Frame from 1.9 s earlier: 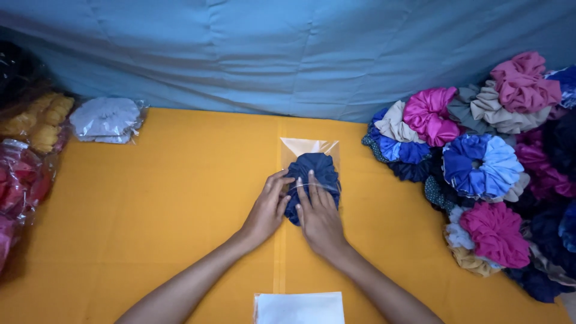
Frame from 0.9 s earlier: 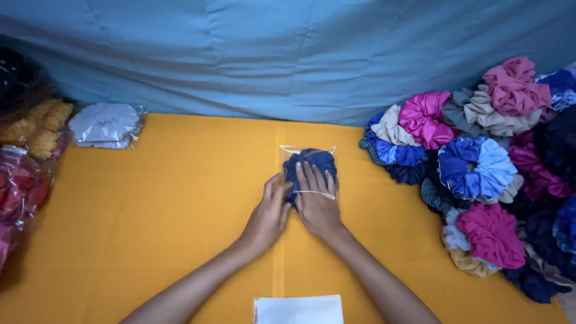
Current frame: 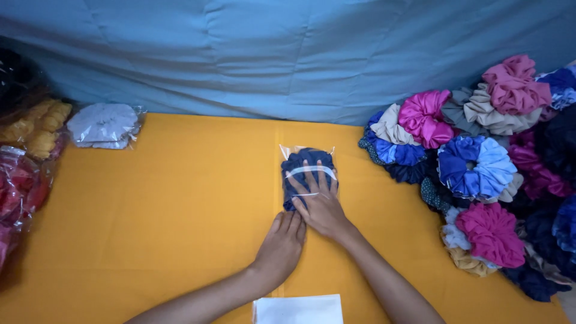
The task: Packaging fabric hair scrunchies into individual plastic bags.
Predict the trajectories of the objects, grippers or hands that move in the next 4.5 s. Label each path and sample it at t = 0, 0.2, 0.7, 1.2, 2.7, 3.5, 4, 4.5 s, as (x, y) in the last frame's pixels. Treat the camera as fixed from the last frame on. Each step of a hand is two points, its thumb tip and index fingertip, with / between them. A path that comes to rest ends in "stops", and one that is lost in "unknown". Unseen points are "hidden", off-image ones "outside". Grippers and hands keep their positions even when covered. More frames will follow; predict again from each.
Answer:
navy blue scrunchie: (310, 178) (310, 179) (306, 174) (306, 170) (304, 187) (309, 193) stops
clear plastic bag: (309, 177) (309, 178) (307, 179) (306, 178) (305, 197) (309, 199) stops
left hand: (299, 238)/(302, 216) (301, 238)/(303, 220) (299, 243)/(303, 218) (299, 243)/(304, 217) (318, 223)/(314, 212) (322, 175)/(334, 176) (321, 191)/(333, 179) (322, 202)/(338, 188)
right hand: (293, 199)/(288, 175) (290, 201)/(287, 176) (291, 187)/(285, 163) (291, 180)/(287, 157) (277, 222)/(279, 183) (293, 220)/(293, 195) (288, 225)/(283, 208) (282, 229)/(287, 208)

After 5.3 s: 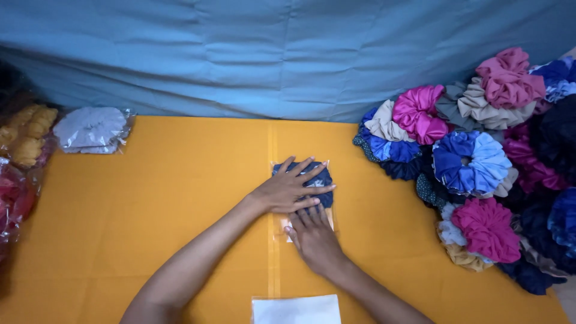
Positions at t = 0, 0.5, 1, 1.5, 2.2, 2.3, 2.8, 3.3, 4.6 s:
left hand: (317, 202)/(334, 188) (318, 206)/(335, 190) (317, 209)/(332, 192) (317, 210)/(333, 192) (317, 214)/(334, 194) (316, 212)/(334, 193) (287, 218)/(289, 221) (284, 218)/(282, 218) (285, 216)/(283, 205)
right hand: (286, 230)/(289, 212) (294, 246)/(294, 220) (335, 213)/(341, 198) (343, 220)/(330, 214) (335, 216)/(334, 213) (333, 214)/(334, 210) (331, 213)/(331, 212) (333, 212)/(332, 209) (330, 220)/(324, 205)

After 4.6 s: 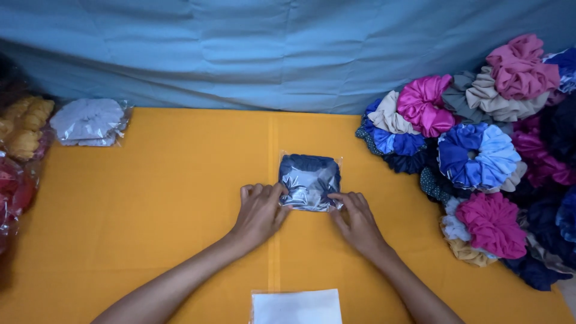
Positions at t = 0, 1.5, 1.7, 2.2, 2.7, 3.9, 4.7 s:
navy blue scrunchie: (310, 182) (302, 195) stops
clear plastic bag: (310, 183) (302, 195) stops
left hand: (288, 208)/(286, 197) (279, 174)/(270, 166) (280, 176)/(271, 164) (302, 194)/(295, 167) stops
right hand: (334, 212)/(328, 197) (322, 176)/(325, 174) (322, 177)/(324, 175) (319, 178)/(321, 174) (324, 175)/(329, 163) (306, 202)/(306, 174) (306, 203)/(306, 174)

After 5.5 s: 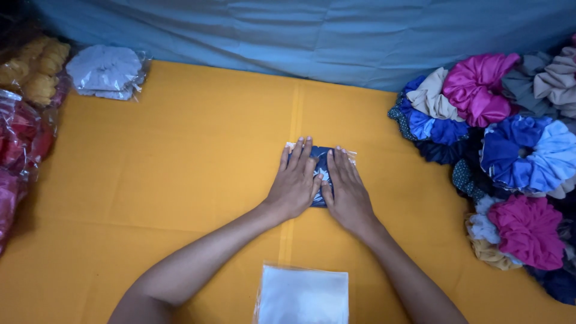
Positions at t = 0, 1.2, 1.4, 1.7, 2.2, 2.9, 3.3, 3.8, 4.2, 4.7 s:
navy blue scrunchie: (320, 177) (314, 177) (312, 179) (302, 178) (232, 134) (20, 14) outside outside (14, 7) (9, 12)
clear plastic bag: (320, 177) (314, 177) (312, 179) (302, 178) (232, 134) (21, 14) outside outside (16, 7) (13, 12)
left hand: (321, 176)/(316, 163) (305, 176)/(302, 143) (306, 179)/(298, 146) (299, 175)/(289, 136) (251, 127)/(236, 102) (70, 25)/(59, 5) (40, 14)/outside (54, 14)/outside (66, 16)/(42, 2) (67, 25)/(53, 3)
right hand: (324, 184)/(328, 153) (340, 182)/(343, 149) (339, 181)/(346, 143) (335, 176)/(343, 135) (286, 141)/(300, 106) (131, 38)/(159, 23) (110, 30)/(125, 19) (102, 28)/(116, 16) (99, 24)/(113, 14) (82, 39)/(101, 18)

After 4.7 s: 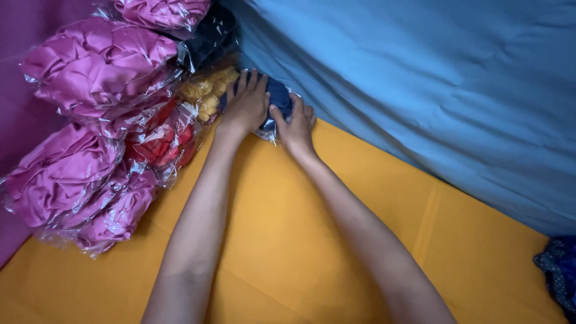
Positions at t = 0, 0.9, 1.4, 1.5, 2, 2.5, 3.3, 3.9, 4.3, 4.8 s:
navy blue scrunchie: (262, 103) (376, 206) stops
clear plastic bag: (265, 103) (379, 208) stops
teal scrunchie with white dots: hidden hidden hidden hidden hidden outside outside outside (568, 302) outside
left hand: (268, 96)/(266, 77) (307, 97)/(302, 72) (347, 168)/(354, 151) (359, 180)/(364, 165) (431, 218)/(439, 205) (516, 213)/(538, 207) (550, 208)/(559, 189) outside/(551, 212) (539, 288)/(506, 250) (457, 318)/(438, 291)
right hand: (272, 108)/(291, 94) (299, 126)/(308, 109) (361, 181)/(366, 154) (383, 188)/(388, 160) (513, 198)/(530, 170) outside outside outside outside outside/(496, 301)

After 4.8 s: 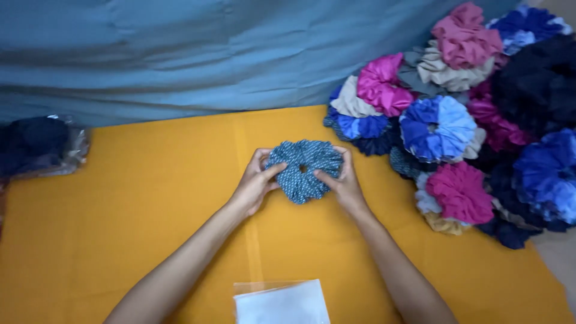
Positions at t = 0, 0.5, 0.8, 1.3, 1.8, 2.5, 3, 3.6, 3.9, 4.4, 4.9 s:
teal scrunchie with white dots: (304, 169) (305, 181) (313, 179) (325, 173) (331, 166) (330, 163) stops
left hand: (288, 162)/(279, 151) (292, 182)/(283, 168) (298, 177)/(288, 171) (306, 179)/(301, 172) (310, 194)/(317, 188) (308, 199)/(317, 187) (308, 190)/(315, 186) (310, 185)/(312, 182) (313, 191)/(313, 185) (310, 182)/(312, 183) (316, 183)/(316, 182)
right hand: (315, 172)/(334, 146) (319, 182)/(327, 149) (292, 216)/(298, 196) (329, 199)/(326, 194) (331, 194)/(334, 193) (341, 188)/(341, 191) (341, 192)/(341, 191) (342, 187)/(343, 183) (326, 190)/(323, 184) (320, 196)/(323, 191) (315, 197)/(319, 185)

